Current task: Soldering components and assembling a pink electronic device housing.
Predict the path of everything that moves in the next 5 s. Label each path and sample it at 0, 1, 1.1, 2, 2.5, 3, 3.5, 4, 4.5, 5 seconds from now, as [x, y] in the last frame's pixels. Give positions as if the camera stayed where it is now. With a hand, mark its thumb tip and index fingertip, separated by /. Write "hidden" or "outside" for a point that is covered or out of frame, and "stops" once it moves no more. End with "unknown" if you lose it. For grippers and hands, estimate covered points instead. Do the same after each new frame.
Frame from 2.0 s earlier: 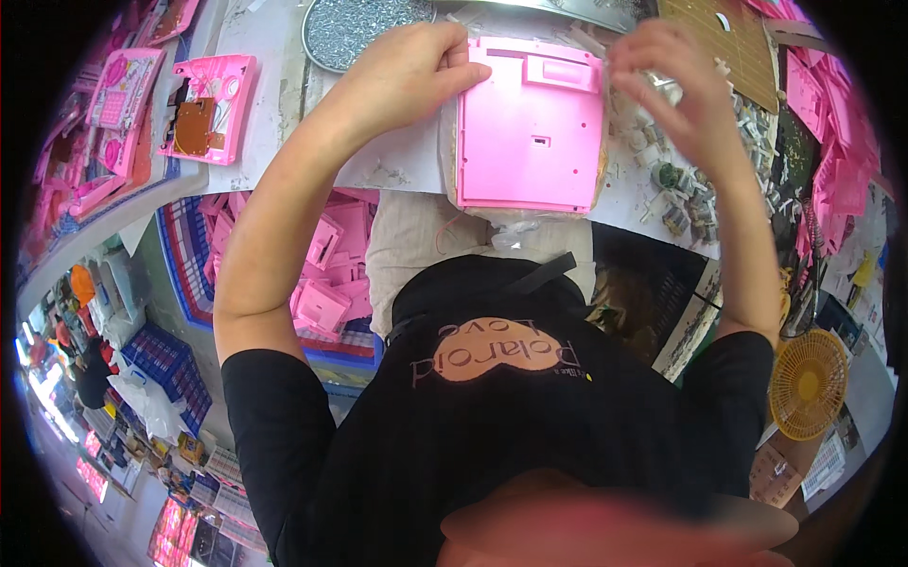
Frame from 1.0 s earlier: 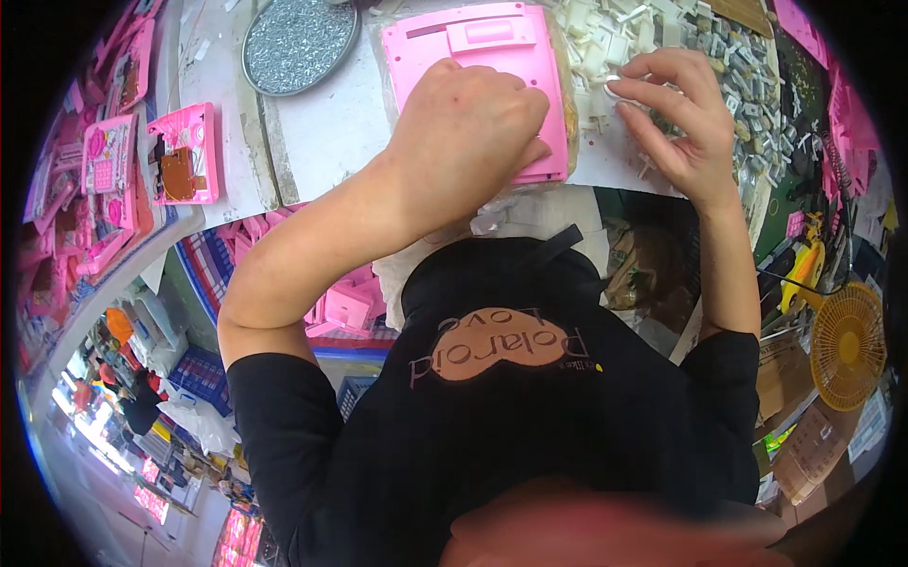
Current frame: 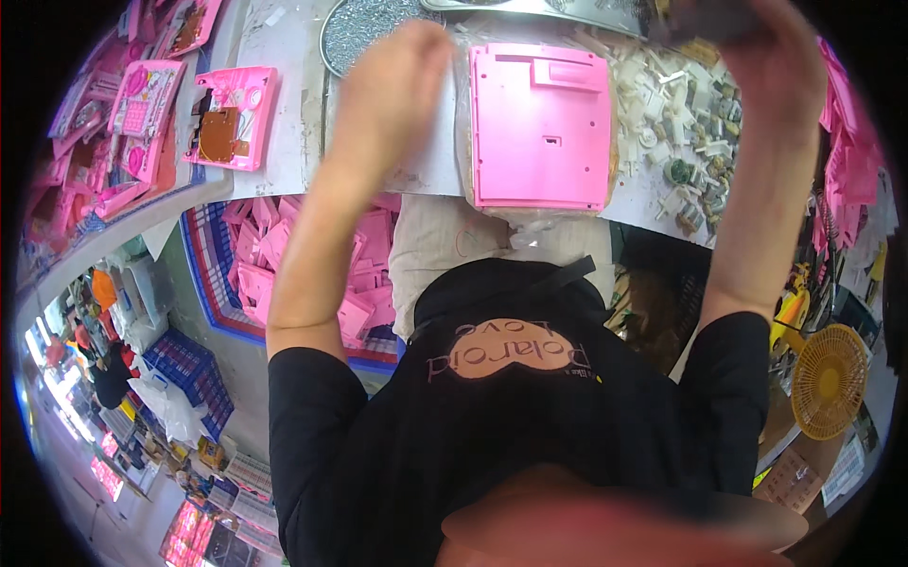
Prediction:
grey electric screwdriver: [709, 21] [778, 247] [772, 243] [744, 307] [743, 247] [746, 162] [727, 29] [700, 86] outside outside
left hand: [443, 51]/[434, 44] [580, 199]/[584, 184] [579, 200]/[582, 184] [551, 152]/[532, 147] [556, 158]/[541, 148] [556, 165]/[543, 154] [555, 164]/[539, 153] [534, 146]/[525, 134] [393, 47]/[379, 46] [388, 29]/[375, 38]

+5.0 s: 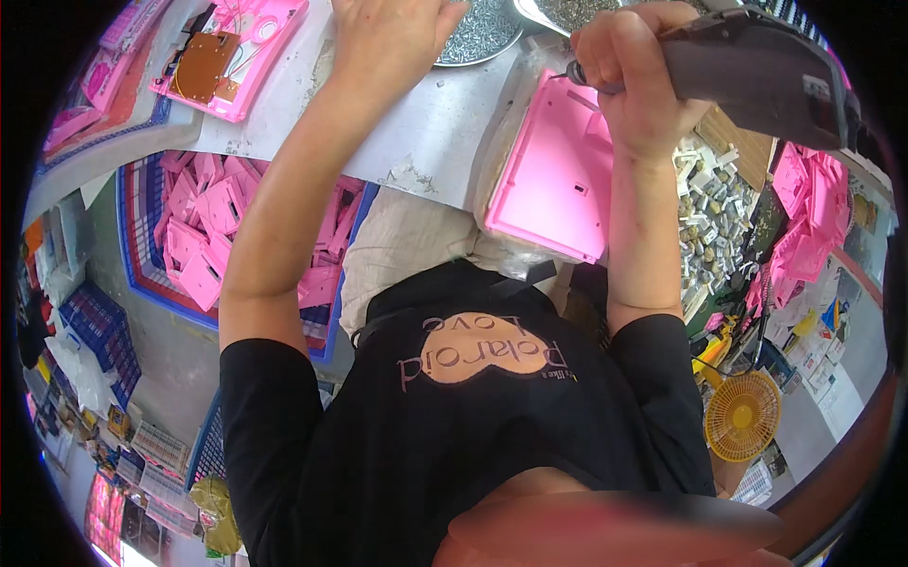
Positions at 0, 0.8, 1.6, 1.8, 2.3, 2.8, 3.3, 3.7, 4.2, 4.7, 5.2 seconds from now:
closed pink toy housing: [559, 166] [559, 166] [559, 166] [559, 166] [559, 166] [568, 151] [566, 153] [547, 154] [547, 157] [443, 149] hidden
grey electric screwdriver: [731, 74] [779, 199] [694, 232] [672, 244] [704, 354] [674, 346] [712, 316] [768, 270] [735, 313] [812, 343] [814, 266]
left hand: [451, 8]/[431, 10] [531, 131]/[531, 119] [456, 17]/[435, 17] [484, 65]/[470, 59] [503, 196]/[509, 189] [500, 207]/[547, 175] [494, 181]/[539, 169] [568, 183]/[599, 181] [570, 189]/[597, 180] [369, 174]/[341, 137] [253, 188]/[208, 186]
right hand: [620, 19]/[629, 32] [759, 170]/[718, 106] [540, 199]/[559, 172] [509, 205]/[540, 185] [684, 375]/[654, 279] [574, 324]/[575, 259] [634, 291]/[619, 241] [746, 233]/[747, 212] [691, 258]/[686, 241] [809, 355]/[818, 326] [818, 266]/[822, 220]

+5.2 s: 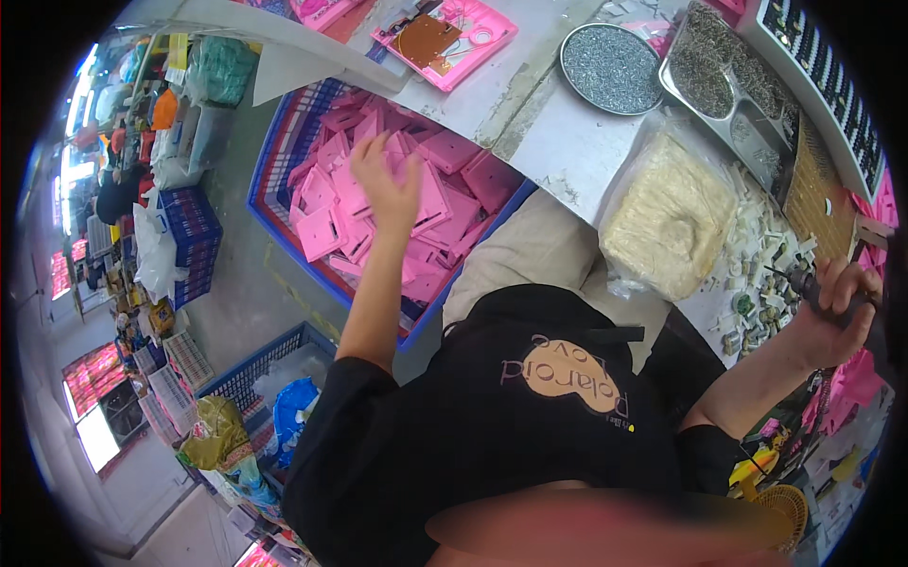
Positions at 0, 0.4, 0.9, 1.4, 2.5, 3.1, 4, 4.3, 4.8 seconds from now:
grey electric screwdriver: [863, 315] [873, 262] [873, 262] [873, 262] [873, 262] [873, 262] [873, 262] [873, 262] hidden
open pink housing with circuit board: [444, 35] [457, 31] [693, 232] [670, 210] stops
left hand: [412, 163]/[375, 143] [474, 84]/[464, 74] [614, 268]/[627, 265] [616, 265]/[618, 252] [650, 294]/[669, 292] [558, 237]/[552, 232] [590, 256]/[598, 246] [598, 256]/[605, 249] [602, 253]/[606, 246]
right hand: [865, 314]/[867, 266] [838, 340]/[860, 318] [739, 225]/[734, 194] [706, 216]/[723, 197] [659, 346]/[698, 288] [596, 251]/[607, 231] [820, 197]/[818, 191] [795, 60]/[797, 51] [849, 153]/[852, 147]

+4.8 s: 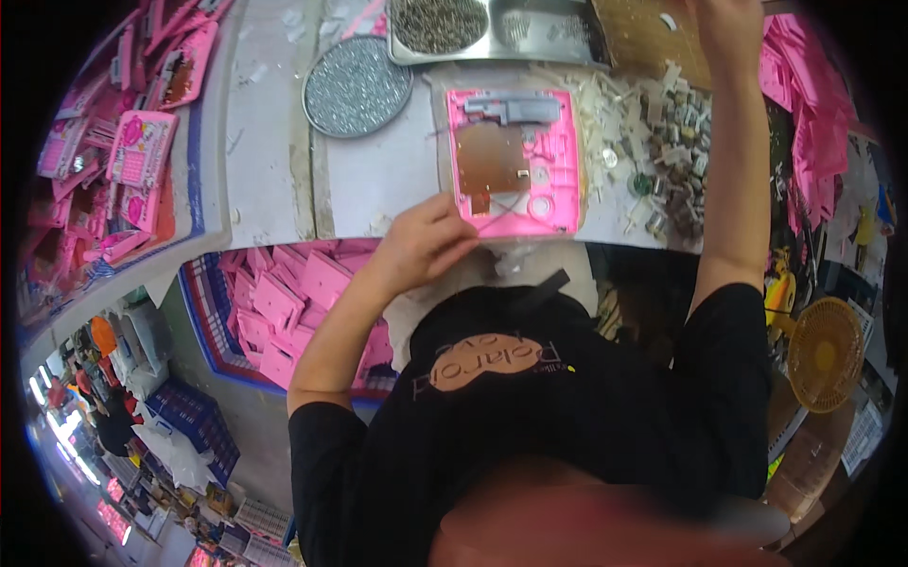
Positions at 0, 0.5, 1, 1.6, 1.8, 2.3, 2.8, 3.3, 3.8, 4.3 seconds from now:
small white plastic latch: hidden hidden hidden [679, 160] [677, 172] [588, 68] [570, 71] [572, 65] [570, 99] [592, 124]
small metal spring: hidden hidden hidden hidden hidden [583, 50] [566, 75] [567, 72] [557, 81] [532, 57]
left hand: [472, 243]/[469, 236] [473, 242]/[470, 232] [469, 245]/[468, 235] [550, 18]/[551, 18] [541, 29]/[546, 22] [590, 59]/[572, 41] [570, 90]/[561, 70] [563, 70]/[564, 95] [551, 82]/[539, 86] [528, 59]/[526, 78]
right hand: outside [555, 214]/[545, 201] [592, 184]/[586, 166] [683, 167]/[683, 157] [682, 174]/[680, 165] [598, 57]/[581, 67] [584, 64]/[564, 90] [587, 71]/[587, 77] [571, 53]/[566, 89] [573, 60]/[579, 94]

